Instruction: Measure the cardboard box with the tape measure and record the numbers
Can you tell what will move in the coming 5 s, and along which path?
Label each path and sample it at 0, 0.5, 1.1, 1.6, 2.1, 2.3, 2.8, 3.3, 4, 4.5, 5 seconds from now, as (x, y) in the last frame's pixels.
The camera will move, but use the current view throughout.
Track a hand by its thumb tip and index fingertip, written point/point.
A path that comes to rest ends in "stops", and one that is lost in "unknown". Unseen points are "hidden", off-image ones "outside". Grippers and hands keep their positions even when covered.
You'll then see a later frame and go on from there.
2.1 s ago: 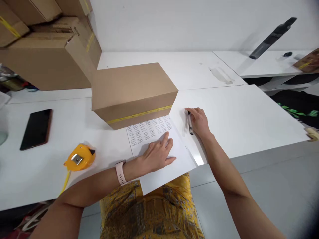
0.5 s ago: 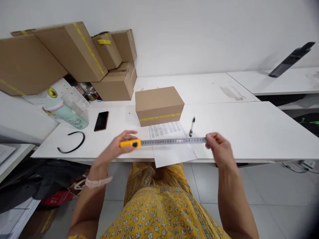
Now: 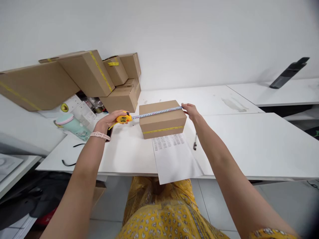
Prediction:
yellow tape measure: (124, 119) (128, 116) (127, 116) (127, 116) (127, 116) (132, 122) (171, 137) (173, 140) (134, 137) (145, 136) (166, 150)
left hand: (128, 114)/(130, 114) (131, 111)/(134, 111) (131, 111)/(134, 112) (131, 111)/(134, 113) (132, 111)/(134, 112) (137, 124)/(141, 121) (172, 125)/(171, 132) unknown
right hand: (179, 103)/(185, 106) (173, 107)/(177, 109) (174, 107)/(178, 111) (173, 107)/(180, 110) (173, 106)/(180, 110) (176, 98)/(181, 103) (156, 99)/(161, 102) (158, 103)/(161, 105) (178, 112)/(177, 109) (173, 99)/(168, 100) (171, 99)/(165, 96)

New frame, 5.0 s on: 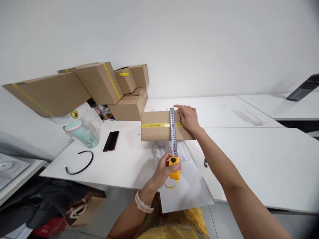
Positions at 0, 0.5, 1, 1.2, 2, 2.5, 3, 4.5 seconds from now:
cardboard box with yellow tape: (167, 125) (167, 125) (167, 126) (167, 126) (167, 134) stops
yellow tape measure: (174, 167) (180, 170) (180, 170) (180, 170) (170, 187) (175, 212) (175, 228) (139, 164)
black and clear pen: (206, 162) (206, 162) (206, 162) (206, 162) (206, 162) (206, 162) (206, 162) (199, 179)
left hand: (181, 164)/(174, 159) (188, 169)/(179, 163) (189, 170)/(180, 162) (188, 170)/(180, 163) (178, 192)/(173, 178) (183, 228)/(178, 201) outside/(173, 196) (170, 195)/(168, 172)
right hand: (181, 111)/(174, 107) (181, 112)/(171, 110) (181, 112)/(171, 110) (182, 112)/(171, 111) (173, 126)/(176, 118) (216, 146)/(198, 142) (199, 207)/(201, 215) (201, 180)/(198, 175)

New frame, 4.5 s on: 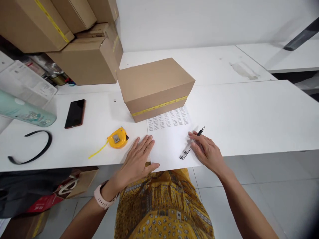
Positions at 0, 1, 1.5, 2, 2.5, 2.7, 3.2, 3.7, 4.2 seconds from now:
cardboard box with yellow tape: (156, 89) (186, 86) (189, 90) stops
black and clear pen: (192, 143) (213, 140) (214, 140) (213, 141) (231, 162) (195, 142) (186, 126) (184, 125) (182, 126)
left hand: (159, 164)/(156, 141) (170, 101)/(169, 85) (169, 103)/(172, 88) (173, 117)/(178, 102) (172, 168)/(169, 141) (166, 163)/(170, 141) (161, 157)/(169, 141) stops
right hand: (193, 144)/(189, 138) (205, 140)/(205, 138) (207, 141)/(205, 138) (207, 140)/(204, 138) (213, 154)/(208, 147) (186, 138)/(182, 142) (165, 128)/(170, 128) (165, 127)/(171, 131) (165, 128)/(171, 132)

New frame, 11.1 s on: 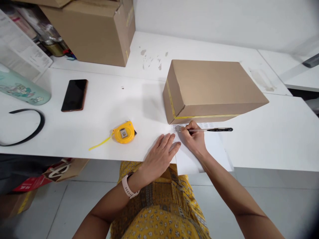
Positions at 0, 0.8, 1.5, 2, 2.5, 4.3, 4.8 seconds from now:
yellow tape measure: (124, 133) (124, 133) (147, 142) (200, 149) (127, 76) (234, 179) (275, 164)
black and clear pen: (207, 129) (230, 132) (228, 128) stops
left hand: (170, 157)/(179, 143) (168, 160)/(179, 144) (157, 148)/(150, 131) (214, 161)/(199, 129) (132, 61)/(133, 70) (306, 212)/(250, 165) outside/(265, 149)
right hand: (183, 128)/(188, 133) (237, 133)/(236, 131) (246, 135)/(236, 130) (242, 139)/(231, 146) unknown

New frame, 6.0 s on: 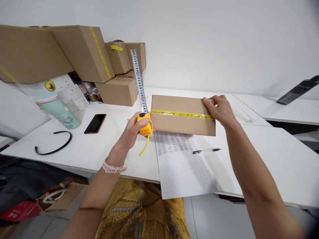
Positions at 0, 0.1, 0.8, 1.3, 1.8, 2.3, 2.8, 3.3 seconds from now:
cardboard box with yellow tape: (183, 116) (182, 115) (180, 113) (180, 112) (180, 113) (181, 114) (178, 127) (177, 118)
yellow tape measure: (145, 124) (146, 128) (181, 169) (182, 171) (181, 172) (180, 178) (172, 190) (171, 190)
left hand: (151, 122)/(149, 119) (153, 125)/(150, 120) (191, 170)/(186, 162) (192, 175)/(186, 163) (190, 176)/(186, 163) (189, 189)/(184, 170) (180, 213)/(176, 188) (178, 215)/(175, 188)
right hand: (204, 99)/(204, 103) (202, 97)/(202, 101) (195, 97)/(187, 92) (192, 98)/(183, 95) (193, 98)/(183, 95) (190, 100)/(187, 91) (183, 131)/(189, 117) (187, 127)/(190, 119)

